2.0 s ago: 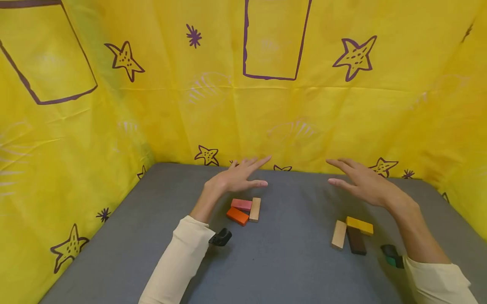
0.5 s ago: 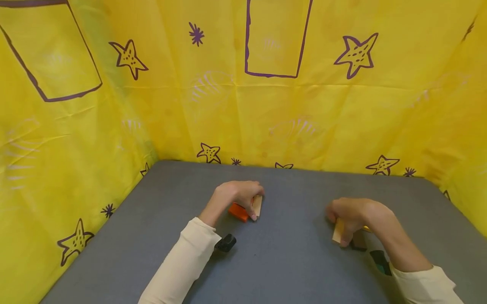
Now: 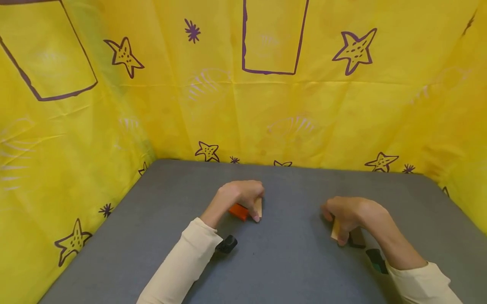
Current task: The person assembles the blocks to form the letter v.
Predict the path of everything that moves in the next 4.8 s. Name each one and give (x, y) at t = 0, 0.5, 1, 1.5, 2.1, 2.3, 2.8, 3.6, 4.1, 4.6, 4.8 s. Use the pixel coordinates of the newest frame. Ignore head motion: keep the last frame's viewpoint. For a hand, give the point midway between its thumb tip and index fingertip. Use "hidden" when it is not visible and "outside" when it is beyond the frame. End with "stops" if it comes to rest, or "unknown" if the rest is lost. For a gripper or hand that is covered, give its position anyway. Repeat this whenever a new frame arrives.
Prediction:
light wooden block: (259, 207) (265, 213) (275, 221) (280, 224) (287, 228) (289, 229) stops
light wooden block: (336, 229) (332, 228) (325, 229) (319, 230) (313, 230) (311, 231) (306, 232) stops
left hand: (254, 216) (262, 223) (273, 228) (278, 227) (285, 234) (287, 236) stops
right hand: (337, 236) (333, 236) (324, 237) (318, 238) (312, 238) (309, 239) (304, 240) stops

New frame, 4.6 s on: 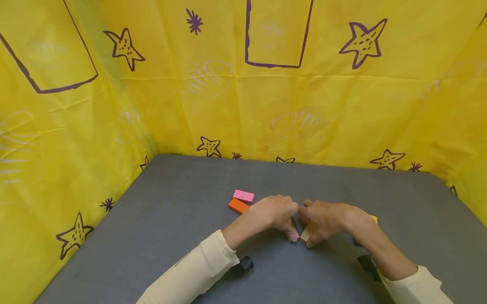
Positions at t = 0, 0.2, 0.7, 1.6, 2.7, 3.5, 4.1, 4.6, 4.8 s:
yellow block: (374, 219) (374, 219) (374, 219) (374, 219) (374, 219) (374, 219) (374, 219) (361, 217) (362, 218)
left hand: (292, 235) (292, 235) (292, 235) (288, 233) (284, 236) (281, 246) (281, 253) stops
right hand: (305, 239) (305, 238) (304, 238) (306, 235) (306, 226) (331, 209) (357, 214) (363, 221) (363, 221)

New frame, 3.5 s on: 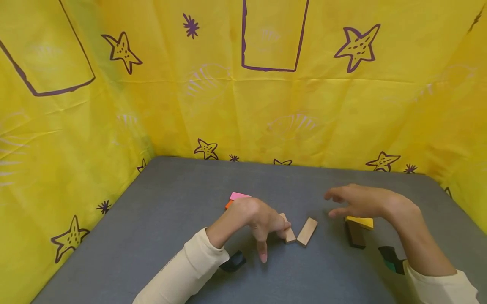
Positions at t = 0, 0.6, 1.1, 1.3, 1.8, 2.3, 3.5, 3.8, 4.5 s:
yellow block: (360, 221) (360, 221) (354, 218) (355, 219) (354, 218) (354, 213) (338, 197) (334, 195) (321, 203)
right hand: (327, 211) (353, 216) (358, 222) (359, 223) (359, 222) (360, 217) (331, 199) (327, 198) (315, 206)

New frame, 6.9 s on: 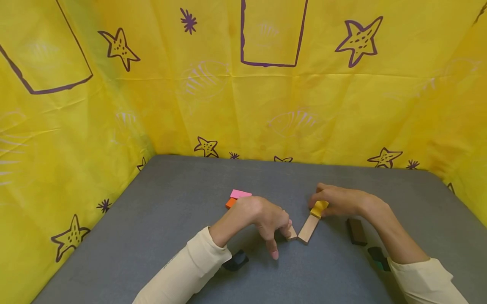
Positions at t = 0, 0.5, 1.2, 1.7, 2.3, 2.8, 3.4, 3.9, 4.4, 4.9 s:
right hand: (314, 217) (313, 218) (314, 220) (314, 220) (314, 219) (313, 217) (316, 214) (321, 211) (340, 218) (352, 223)

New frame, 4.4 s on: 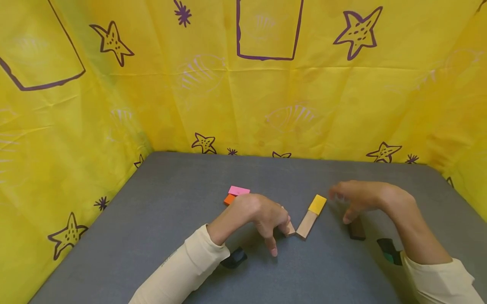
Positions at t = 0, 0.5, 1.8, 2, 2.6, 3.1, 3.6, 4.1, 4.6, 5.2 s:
dark brown block: (356, 228) (356, 228) (349, 219) (348, 209) (349, 180) (341, 179) (337, 178) (330, 182) (327, 188) (326, 190)
right hand: (338, 214) (350, 219) (354, 220) (354, 211) (347, 185) (333, 184) (328, 188) (322, 189) (322, 194) (325, 190)

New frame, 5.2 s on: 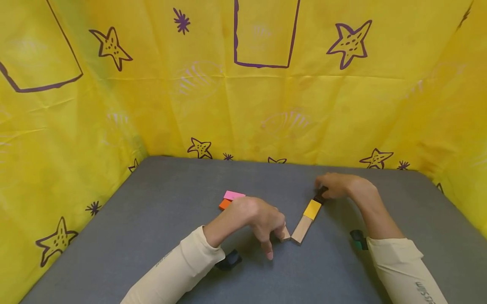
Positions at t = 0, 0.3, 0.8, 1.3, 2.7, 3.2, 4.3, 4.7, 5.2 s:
right hand: (320, 194) (321, 196) (320, 197) (319, 199) (319, 201) (319, 196) (325, 215) stops

